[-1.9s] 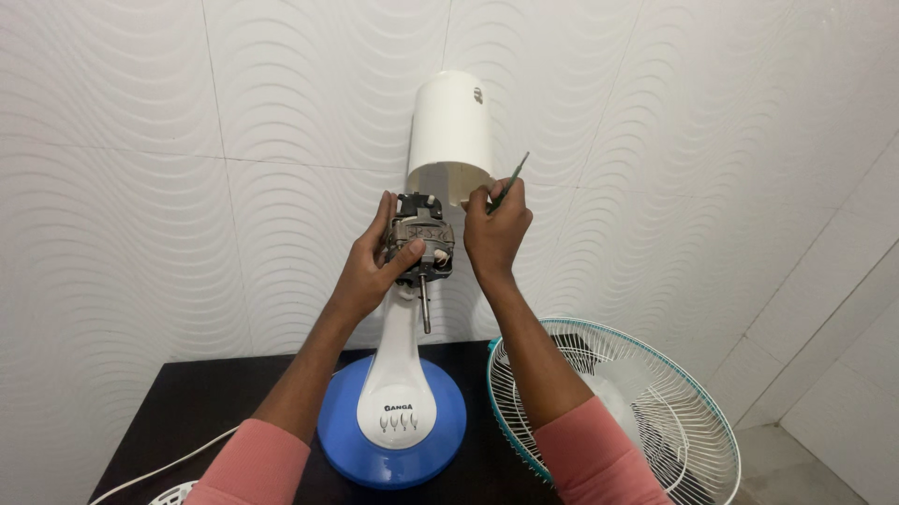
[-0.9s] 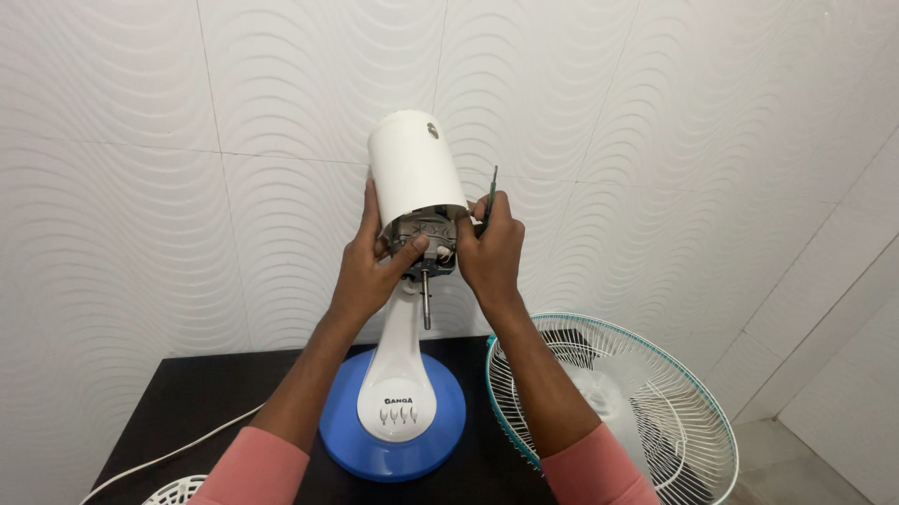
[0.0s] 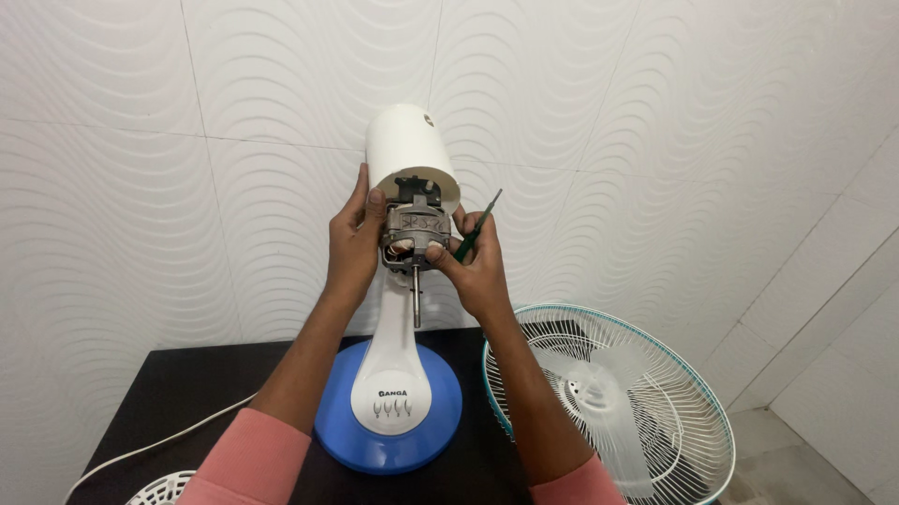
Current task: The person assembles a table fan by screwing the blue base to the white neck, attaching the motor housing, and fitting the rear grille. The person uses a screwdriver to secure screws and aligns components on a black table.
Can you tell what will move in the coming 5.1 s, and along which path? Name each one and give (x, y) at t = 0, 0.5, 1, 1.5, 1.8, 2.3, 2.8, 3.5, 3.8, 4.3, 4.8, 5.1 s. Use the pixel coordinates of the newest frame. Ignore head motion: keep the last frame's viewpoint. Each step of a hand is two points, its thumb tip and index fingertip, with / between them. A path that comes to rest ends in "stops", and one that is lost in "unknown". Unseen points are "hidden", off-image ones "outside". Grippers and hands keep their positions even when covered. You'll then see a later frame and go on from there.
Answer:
white cylindrical motor housing: (410, 151) (412, 154) (413, 157) (416, 165) (422, 165) (415, 174) (413, 193) (411, 200) (415, 212) (424, 213) (417, 199) (417, 190)
green screwdriver: (476, 229) (473, 237) (473, 246) (478, 243) (479, 240) (481, 246) (495, 247) (499, 235) (468, 245) (442, 262) (419, 278) (435, 274)
metal fan motor with shaft: (416, 233) (418, 235) (419, 240) (420, 240) (422, 242) (415, 245) (413, 254) (416, 246) (418, 262) (425, 268) (419, 234) (415, 201)
left hand: (378, 189)/(366, 169) (375, 192)/(369, 172) (374, 201)/(378, 182) (382, 210)/(379, 192) (384, 214)/(384, 186) (378, 224)/(384, 207) (387, 257)/(361, 210) (403, 232)/(370, 179) (403, 237)/(376, 181) (430, 260)/(378, 176) (427, 232)/(386, 170) (422, 193)/(377, 162)
right hand: (431, 248)/(462, 232) (441, 244)/(453, 246) (439, 256)/(454, 245) (436, 261)/(464, 237) (436, 263)/(462, 231) (431, 272)/(467, 244) (436, 257)/(477, 255) (447, 241)/(482, 240) (427, 272)/(435, 251) (428, 275)/(424, 259) (403, 278)/(408, 261) (396, 268)/(416, 260)

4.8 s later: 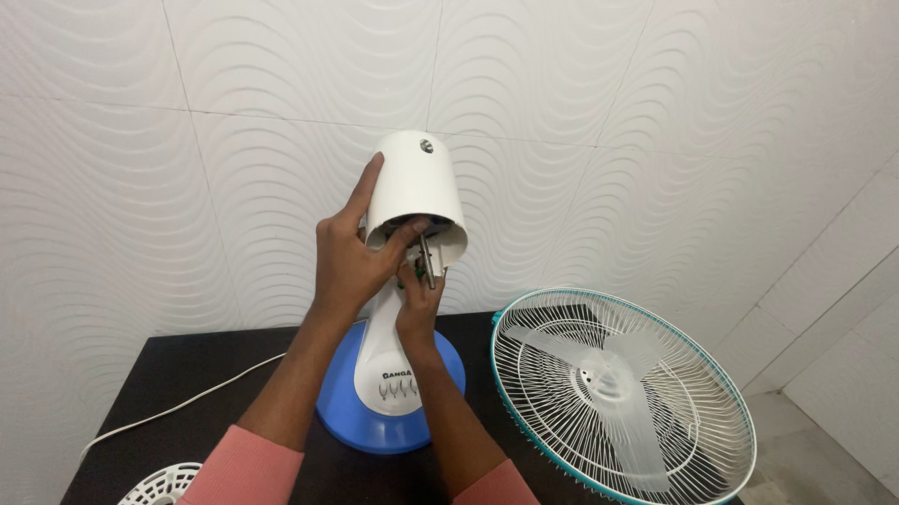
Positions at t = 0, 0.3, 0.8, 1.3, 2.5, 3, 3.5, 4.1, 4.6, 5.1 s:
white cylindrical motor housing: (417, 188) (417, 178) (415, 183) (413, 180) (403, 154) stops
green screwdriver: (420, 271) (436, 268) (432, 268) (431, 271) (429, 414) (454, 400) hidden hidden hidden hidden
white perforated round motor cover: (164, 490) (164, 490) (164, 490) (164, 490) outside (197, 444) (383, 250) (418, 203) stops
metal fan motor with shaft: (419, 229) (414, 191) (403, 181) (406, 181) (391, 176) (391, 176) (391, 176) hidden hidden hidden
left hand: (428, 226)/(382, 157) (423, 182)/(373, 147) (406, 165)/(365, 146) (397, 195)/(349, 166) outside/(152, 454) (257, 456)/(153, 386) (419, 284)/(351, 200) (450, 239)/(394, 166) (442, 234)/(394, 162) (444, 241)/(388, 164)
right hand: (402, 271)/(407, 253) (395, 262)/(416, 253) (390, 265)/(415, 266) (388, 271)/(413, 272) (413, 394)/(435, 396) (448, 388)/(454, 392) (458, 417)/(472, 384) (454, 428)/(469, 392) stops

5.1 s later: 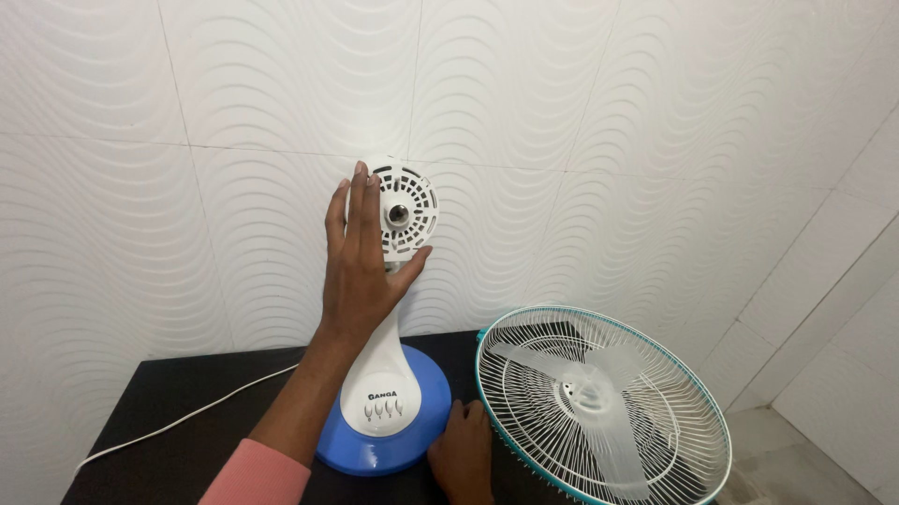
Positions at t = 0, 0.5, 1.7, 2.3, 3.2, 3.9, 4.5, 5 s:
left hand: (428, 253)/(372, 181) (433, 252)/(367, 175) (375, 208)/(358, 183) (378, 210)/(355, 166) (377, 219)/(359, 190) (400, 199)/(386, 153) (394, 200)/(386, 161) (391, 192)/(380, 162)
right hand: (443, 437)/(459, 406) (440, 422)/(448, 405) (424, 197)/(426, 167) (423, 194)/(425, 164) (424, 197)/(424, 175) (434, 185)/(425, 166) stops

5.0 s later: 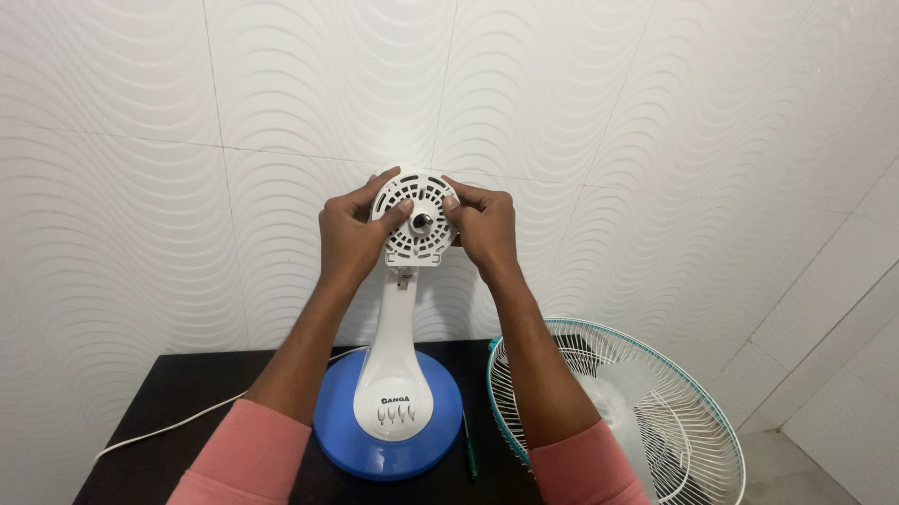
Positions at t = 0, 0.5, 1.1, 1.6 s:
right hand: (448, 200)/(442, 179) (431, 181)/(429, 188) (410, 196)/(428, 204) (407, 192)/(432, 203)

